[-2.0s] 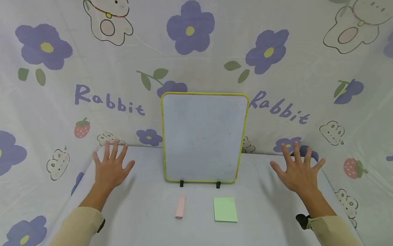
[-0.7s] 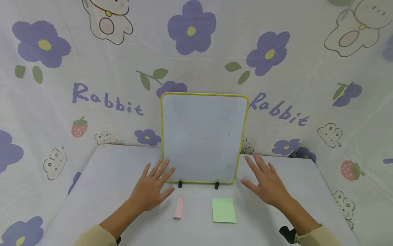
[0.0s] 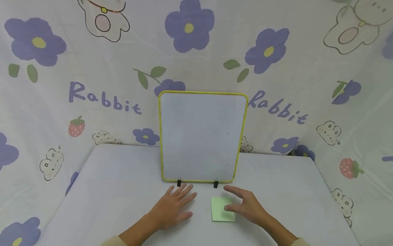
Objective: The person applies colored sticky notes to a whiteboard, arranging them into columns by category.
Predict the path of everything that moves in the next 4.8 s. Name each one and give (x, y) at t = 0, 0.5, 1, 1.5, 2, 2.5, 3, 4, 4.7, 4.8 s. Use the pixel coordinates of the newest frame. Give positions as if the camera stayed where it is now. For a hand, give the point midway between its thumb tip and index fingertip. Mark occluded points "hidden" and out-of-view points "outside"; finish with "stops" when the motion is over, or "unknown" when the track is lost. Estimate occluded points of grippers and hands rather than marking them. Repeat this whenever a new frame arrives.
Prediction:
left hand: (198, 195) (209, 206) (211, 214) (211, 218) stops
right hand: (225, 190) (223, 200) (223, 203) (224, 205) (224, 204) (224, 205) (224, 205) (225, 199) (226, 196) (226, 196)

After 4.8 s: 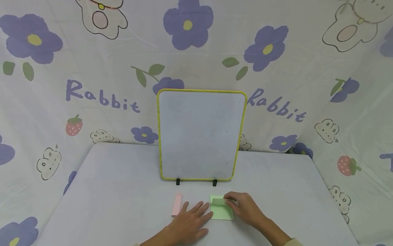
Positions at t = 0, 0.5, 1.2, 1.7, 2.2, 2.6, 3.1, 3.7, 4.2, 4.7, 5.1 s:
green square sticky note: (220, 202) (221, 199) (223, 194) (223, 188) (220, 172) (225, 153) (225, 132) (227, 121) (225, 121) stops
left hand: (213, 212) (213, 213) (214, 213) (214, 213) (214, 212) (214, 211) (214, 210) (214, 210) (215, 206) (214, 166) (206, 132)
right hand: (225, 194) (227, 192) (231, 187) (231, 182) (231, 171) (236, 156) (235, 138) (234, 128) (232, 128) (230, 129) (229, 129)

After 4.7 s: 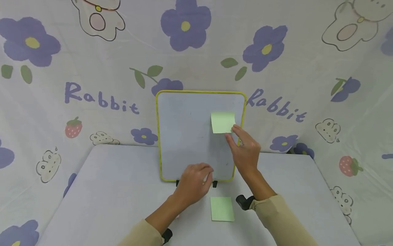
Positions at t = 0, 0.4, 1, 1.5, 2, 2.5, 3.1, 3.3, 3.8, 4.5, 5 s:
left hand: (214, 167) (206, 133) (214, 127) (212, 124) (211, 126) (213, 125) (214, 128) (214, 127) (214, 129) (210, 163) (209, 192)
right hand: (229, 130) (228, 130) (228, 131) (226, 129) (220, 125) (231, 126) (232, 127) (233, 127) (233, 128) (234, 162) (225, 190)

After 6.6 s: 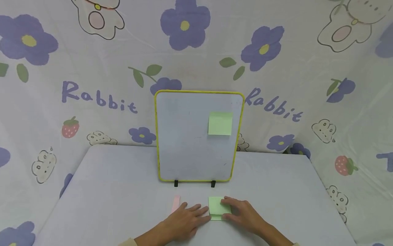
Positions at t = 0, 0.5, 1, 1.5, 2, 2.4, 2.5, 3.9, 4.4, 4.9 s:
green square sticky note: (219, 206) (218, 204) (219, 200) (219, 196) (219, 190) (220, 170) (222, 165) (217, 152) stops
right hand: (223, 201) (223, 200) (227, 196) (228, 192) (229, 184) (229, 172) (230, 168) (224, 158) stops

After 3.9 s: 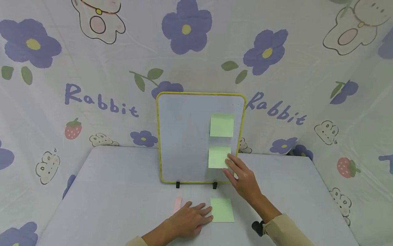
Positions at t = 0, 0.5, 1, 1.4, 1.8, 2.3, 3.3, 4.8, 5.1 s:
right hand: (226, 162) (225, 163) (226, 163) (226, 163) (225, 163) (225, 163) (217, 158) (232, 158) (225, 159)

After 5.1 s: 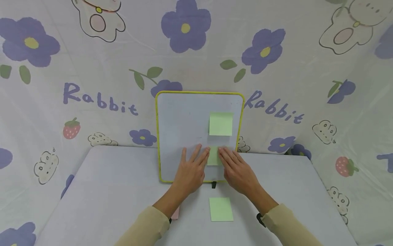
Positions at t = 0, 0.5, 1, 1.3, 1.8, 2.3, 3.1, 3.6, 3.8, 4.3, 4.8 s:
narrow pink sticky note: (176, 214) (176, 214) (176, 214) (176, 214) (176, 214) (176, 214) (176, 214) (177, 208) stops
right hand: (224, 158) (221, 158) (222, 159) (219, 161) (206, 171) (190, 189) (184, 202) (181, 205) (181, 205) (180, 203) (181, 201)

